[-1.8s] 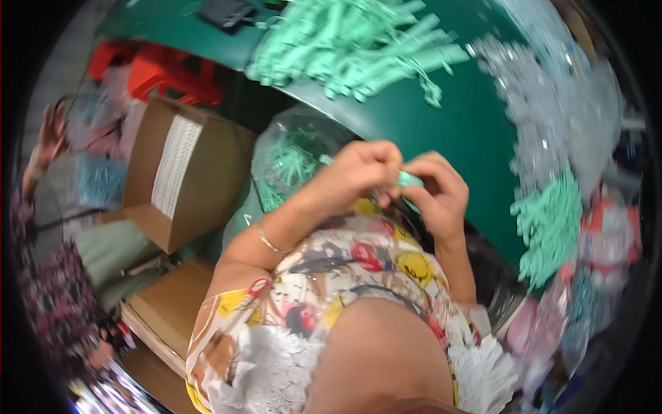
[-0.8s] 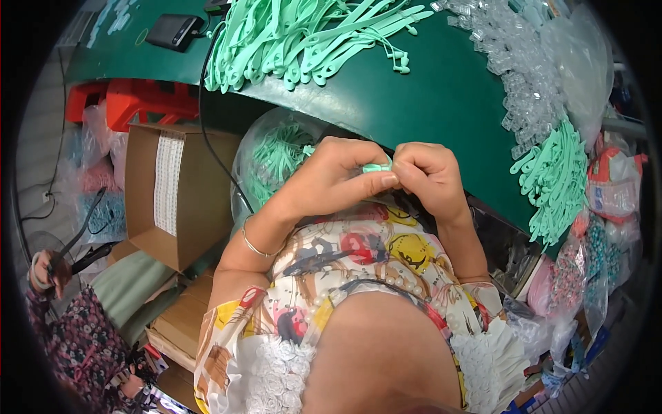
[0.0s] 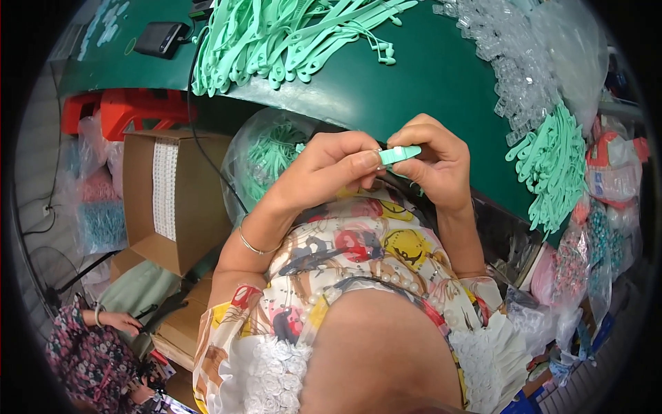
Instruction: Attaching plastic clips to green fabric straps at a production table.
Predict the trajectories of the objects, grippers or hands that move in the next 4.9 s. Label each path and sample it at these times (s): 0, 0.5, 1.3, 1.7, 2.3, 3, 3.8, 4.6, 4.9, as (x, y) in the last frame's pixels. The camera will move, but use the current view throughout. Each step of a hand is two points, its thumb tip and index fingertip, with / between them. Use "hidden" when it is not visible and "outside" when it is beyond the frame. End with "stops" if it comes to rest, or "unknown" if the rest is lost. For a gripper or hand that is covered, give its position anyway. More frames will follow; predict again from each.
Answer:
green strap with clear clip: (395, 155) (453, 197) (448, 164) (448, 164) (448, 164) (448, 164) (448, 164) hidden hidden
long green strap: hidden hidden hidden (326, 15) (426, 91) (475, 130) (485, 123) (431, 132) (436, 132)
short green strap: hidden hidden (547, 143) (565, 147) (450, 84) (501, 95) (509, 118) (456, 125) (465, 137)
clear plastic clip: hidden hidden hidden hidden hidden hidden (462, 68) (419, 115) (422, 122)
left hand: (375, 155)/(379, 170) (331, 175)/(332, 168) (337, 143)/(336, 138) (326, 24)/(323, 15) (429, 115)/(427, 113) (446, 78)/(443, 68) (452, 56)/(456, 64) (405, 92)/(420, 118) (411, 105)/(416, 114)
right hand: (392, 168)/(394, 144) (453, 215)/(463, 197) (541, 142)/(549, 136) (567, 142)/(566, 143) (446, 93)/(441, 86) (493, 95)/(485, 89) (493, 116)/(484, 109) (441, 129)/(430, 128) (435, 130)/(437, 119)

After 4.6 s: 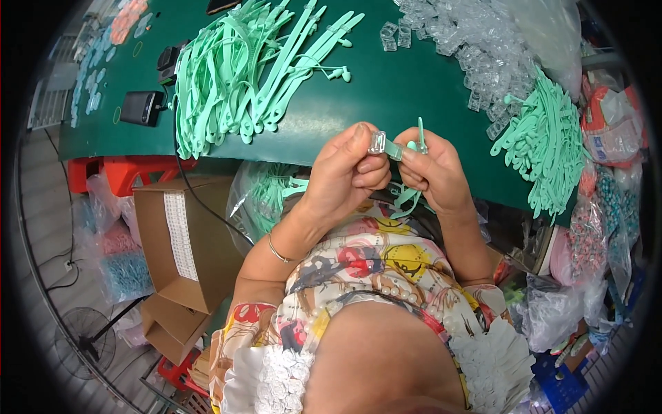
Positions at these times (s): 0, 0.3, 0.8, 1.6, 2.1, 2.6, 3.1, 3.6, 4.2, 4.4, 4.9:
long green strap: (396, 153) (400, 153) (398, 166) (395, 179) (380, 173) (391, 202) (388, 173) (381, 168) (378, 176) (377, 179) (388, 203)
short green strap: (421, 140) (432, 151) (437, 147) (426, 178) (418, 175) (429, 190) (421, 177) (414, 180) (403, 179) (399, 179) (381, 159)
clear plastic clip: (376, 143) (383, 147) (380, 167) (382, 181) (354, 179) (362, 179) (371, 178) (357, 159) (373, 152) (352, 143) (377, 160)
left hand: (357, 123)/(378, 145) (367, 134)/(377, 140) (380, 156)/(384, 150) (379, 177)/(378, 178) (380, 179)/(372, 163) (377, 200)/(380, 207) (368, 175)/(374, 186) (337, 158)/(357, 151) (380, 177)/(375, 165) (371, 163)/(368, 162) (361, 154)/(366, 195)
right hand: (406, 148)/(396, 149) (399, 151)/(400, 139) (402, 169)/(403, 154) (382, 193)/(391, 166) (400, 167)/(397, 169) (400, 197)/(401, 212) (378, 186)/(381, 163) (374, 181)/(378, 157) (371, 172)/(370, 156) (380, 181)/(380, 169) (387, 167)/(392, 159)

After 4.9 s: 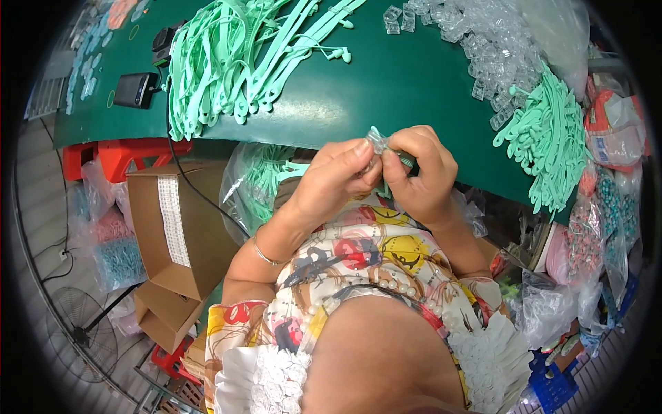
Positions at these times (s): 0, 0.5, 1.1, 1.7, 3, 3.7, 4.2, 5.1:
long green strap: (387, 188) (378, 188) (368, 189) hidden hidden hidden (349, 175) (318, 169)
short green strap: (381, 142) (380, 153) (379, 162) (368, 174) (383, 171) (425, 188) (428, 195) (415, 190)
clear plastic clip: (376, 143) (373, 155) (370, 159) (360, 174) (377, 169) (400, 184) (379, 176) (376, 175)
left hand: (360, 135)/(363, 179) (372, 166)/(366, 166) (362, 160)/(368, 157) (355, 170)/(348, 174) (373, 167)/(377, 178) (387, 189)/(394, 194) (313, 188)/(313, 174) (331, 69)/(325, 62)
right hand: (386, 151)/(392, 143) (387, 153)/(387, 146) (378, 169)/(378, 147) (368, 180)/(369, 157) (383, 172)/(390, 158) (414, 194)/(419, 168) (434, 211)/(438, 197) (592, 112)/(587, 102)

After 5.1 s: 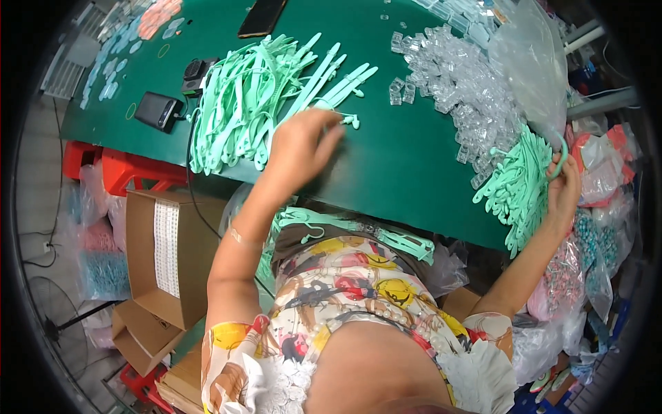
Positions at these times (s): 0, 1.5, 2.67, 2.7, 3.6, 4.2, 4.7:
short green strap: (561, 157) (424, 177) (432, 169) (430, 170) (412, 179) (404, 171) (390, 197)
long green strap: (339, 95) (405, 141) (409, 186) (408, 186) (391, 189) (377, 189) (371, 197)
clear plastic clip: hidden hidden (402, 172) (401, 174) (380, 187) (365, 195) hidden
left hand: (342, 134)/(337, 127) (338, 133)/(331, 114) (389, 166)/(393, 177) (387, 167)/(392, 178) (377, 190)/(378, 189) (367, 183)/(371, 186) (366, 192)/(363, 199)
right hand: (564, 160)/(561, 152) (492, 150)/(477, 154) (415, 184)/(403, 179) (414, 185)/(402, 180) (400, 188)/(401, 187) (382, 202)/(381, 185) (375, 209)/(378, 188)

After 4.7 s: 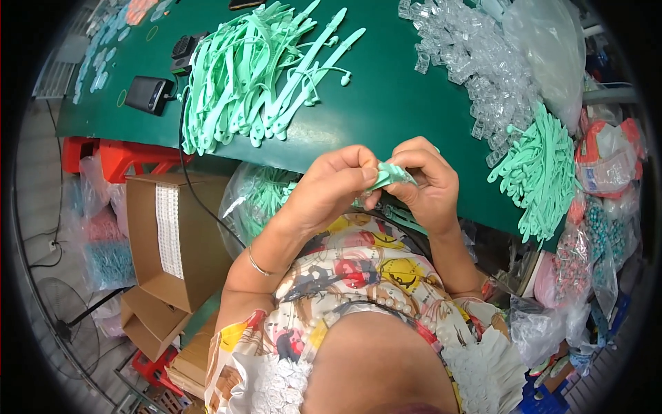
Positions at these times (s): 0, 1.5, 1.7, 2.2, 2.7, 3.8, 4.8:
short green strap: (403, 175) (424, 172) (417, 160) (427, 180) (452, 205) (444, 179) (389, 174)
long green strap: (383, 176) (389, 147) (385, 152) (396, 174) (408, 222) (409, 162) hidden
clear plastic clip: hidden (371, 176) (366, 179) (375, 200) hidden (388, 159) (362, 153)
left hand: (376, 170)/(373, 177) (386, 184)/(383, 169) (390, 190)/(384, 173) (393, 211)/(383, 214) (395, 223)/(396, 234) (382, 164)/(388, 170) (367, 164)/(366, 159)
right hand: (387, 188)/(390, 165) (399, 166)/(400, 181) (393, 171)/(397, 186) (399, 191)/(407, 208) (426, 215)/(424, 228) (403, 171)/(411, 151) (382, 181)/(376, 169)

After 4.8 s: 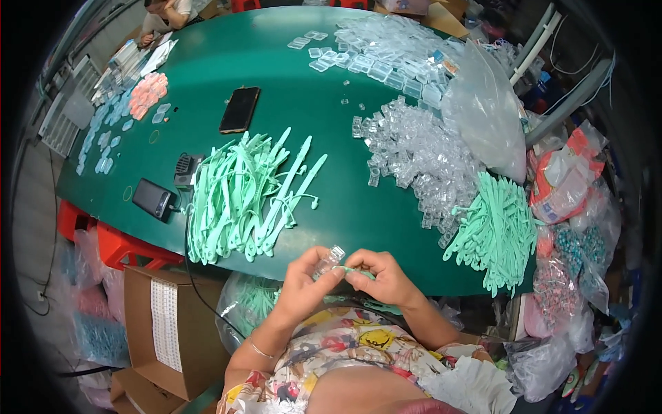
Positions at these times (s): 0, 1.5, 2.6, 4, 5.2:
short green strap: (355, 271) (345, 260) (348, 278) (360, 276) (411, 305)
long green strap: hidden (362, 293) (346, 296) hidden (329, 307)
clear plastic clip: (332, 259) (336, 263) (338, 281) (344, 279) (373, 305)
left hand: (336, 267)/(336, 263) (335, 264)/(341, 255) (336, 280)/(330, 284) (346, 279)/(350, 286) (312, 309)/(312, 299)
right hand: (349, 277)/(345, 269) (352, 265)/(350, 260) (346, 286)/(342, 270) (354, 285)/(355, 269) (400, 312)/(404, 298)

